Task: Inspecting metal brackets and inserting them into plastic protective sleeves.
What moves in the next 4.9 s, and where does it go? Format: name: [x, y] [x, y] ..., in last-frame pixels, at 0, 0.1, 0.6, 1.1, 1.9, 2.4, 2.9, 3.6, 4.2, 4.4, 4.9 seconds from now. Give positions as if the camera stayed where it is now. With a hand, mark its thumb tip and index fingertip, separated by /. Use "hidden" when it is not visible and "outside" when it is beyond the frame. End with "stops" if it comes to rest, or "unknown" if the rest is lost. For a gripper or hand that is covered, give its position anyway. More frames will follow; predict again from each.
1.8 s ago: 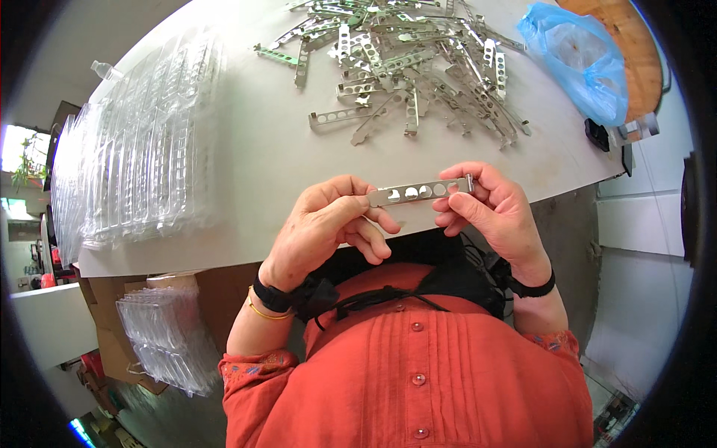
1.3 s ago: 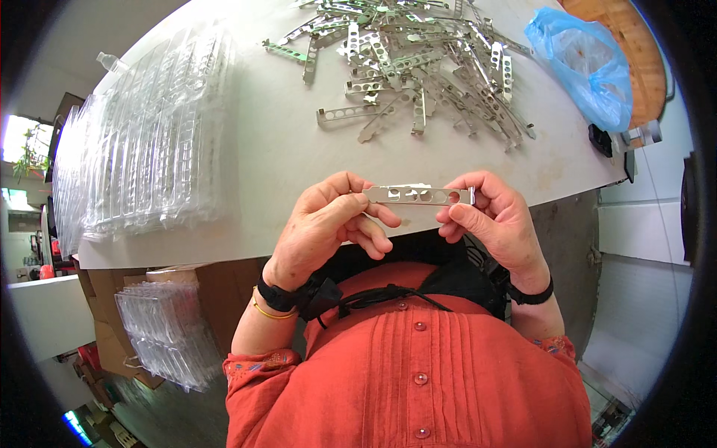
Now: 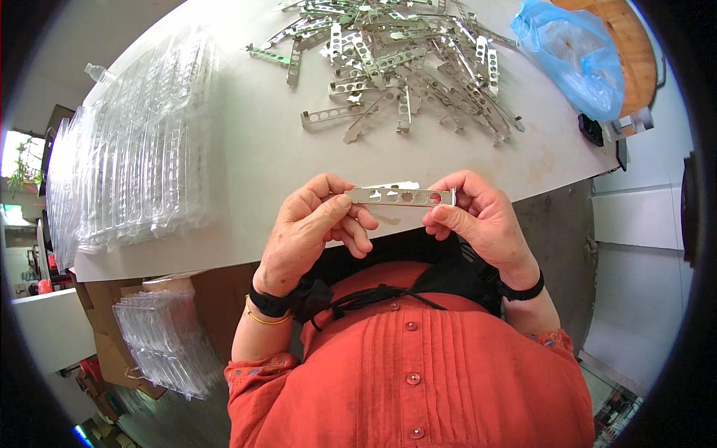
perforated metal bracket: [401, 197] [400, 197] [398, 203] [396, 206] [400, 213] [400, 219] [395, 213] [402, 197] [400, 197] [397, 198] [395, 202]
right hand: [439, 208]/[433, 193] [438, 210]/[432, 194] [431, 222]/[430, 203] [428, 235]/[427, 213] [430, 223]/[424, 212] [431, 224]/[426, 219] [428, 220]/[424, 218] [434, 216]/[429, 196] [437, 218]/[431, 186] [436, 219]/[427, 190] [432, 226]/[426, 197]

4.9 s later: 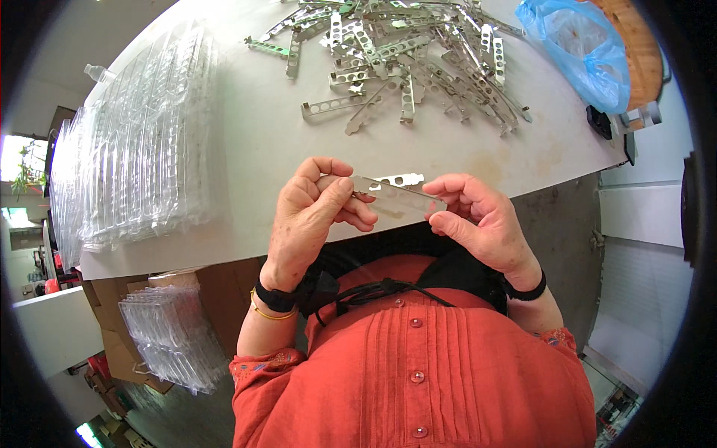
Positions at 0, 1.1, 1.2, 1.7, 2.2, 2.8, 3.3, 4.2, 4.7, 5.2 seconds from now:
perforated metal bracket: [399, 195] [419, 206] [434, 199] [470, 173] [474, 178] [491, 177] [486, 173] [468, 190] [457, 188] [439, 181]
perforated metal bracket: [384, 181] [384, 181] [384, 181] [384, 181] [386, 182] [386, 183] [383, 170] [370, 180] [376, 175] [397, 170]
left hand: [347, 178]/[349, 172] [392, 200]/[392, 195] [383, 194]/[383, 187] [295, 155]/[294, 148] [369, 186]/[370, 178] [375, 187]/[371, 180] [371, 176]/[364, 174] [374, 156]/[375, 172] [373, 164]/[376, 161] [396, 161]/[394, 156]
right hand: [437, 220]/[430, 190] [439, 226]/[433, 202] [446, 219]/[440, 197] [478, 188]/[460, 181] [480, 183]/[464, 185] [499, 167]/[484, 169] [489, 170]/[477, 174] [474, 172]/[449, 180] [462, 175]/[445, 187] [442, 171]/[433, 181]

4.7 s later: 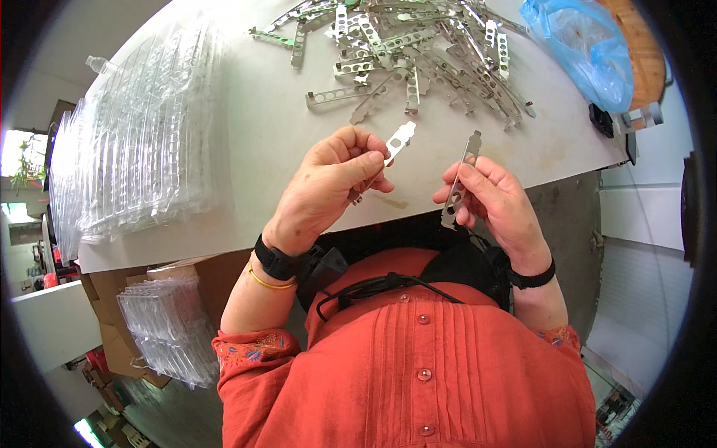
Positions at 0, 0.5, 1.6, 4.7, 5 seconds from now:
perforated metal bracket: [462, 179] [443, 172] [423, 159] [417, 162] [418, 161]
perforated metal bracket: [381, 164] [402, 160] stops
left hand: [379, 153]/[381, 151] [401, 151]/[399, 146] [390, 135]/[398, 146] [396, 140]/[400, 150] [396, 139]/[401, 151]
right hand: [467, 166]/[450, 178] [447, 162]/[438, 172] [421, 149]/[424, 160] [417, 154]/[423, 166] [417, 154]/[423, 166]

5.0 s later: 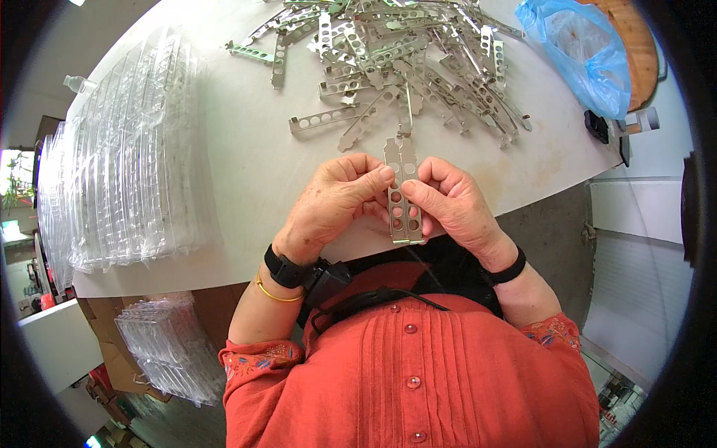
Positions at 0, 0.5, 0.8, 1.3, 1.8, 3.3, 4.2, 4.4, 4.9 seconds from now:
perforated metal bracket: [411, 190] [411, 191] [411, 188] [394, 190] [393, 187] [414, 181] stops
right hand: [411, 184]/[417, 194] [410, 184]/[416, 195] [411, 182]/[413, 190] [404, 184]/[394, 191] [406, 185]/[405, 194] [422, 177]/[422, 184] stops

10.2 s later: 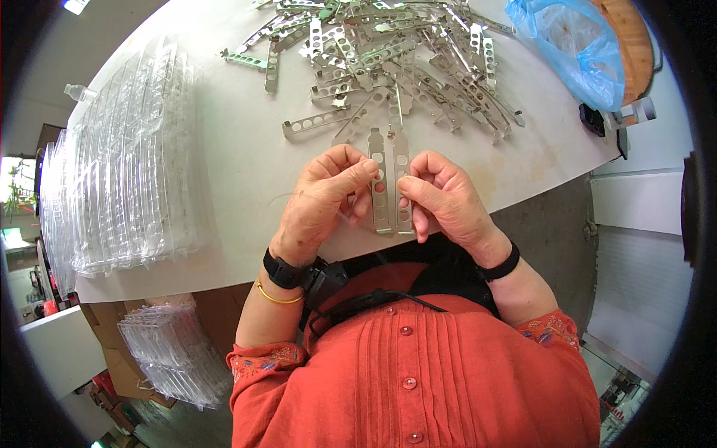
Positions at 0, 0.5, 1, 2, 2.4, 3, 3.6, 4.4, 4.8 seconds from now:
perforated metal bracket: [403, 183] [404, 179] [407, 171] [395, 180] [389, 185] [388, 188] [399, 195] [435, 161] [416, 160]
perforated metal bracket: [379, 181] [364, 178] [381, 178] [382, 180] [383, 184] [387, 187] [398, 193] [434, 159] [416, 158]
left hand: [369, 159]/[370, 171] [365, 160]/[361, 170] [379, 169]/[374, 162] [382, 166]/[379, 173] [383, 167]/[381, 174] [387, 174]/[385, 180] [399, 187]/[396, 190] [400, 196]/[398, 163] [372, 171]/[373, 140]
right hand: [407, 180]/[410, 184] [411, 174]/[412, 179] [414, 172]/[413, 180] [400, 181]/[405, 188] [393, 184]/[400, 189] [397, 179]/[398, 180] [419, 164]/[411, 167] [481, 140]/[468, 138] [467, 159]/[464, 150]

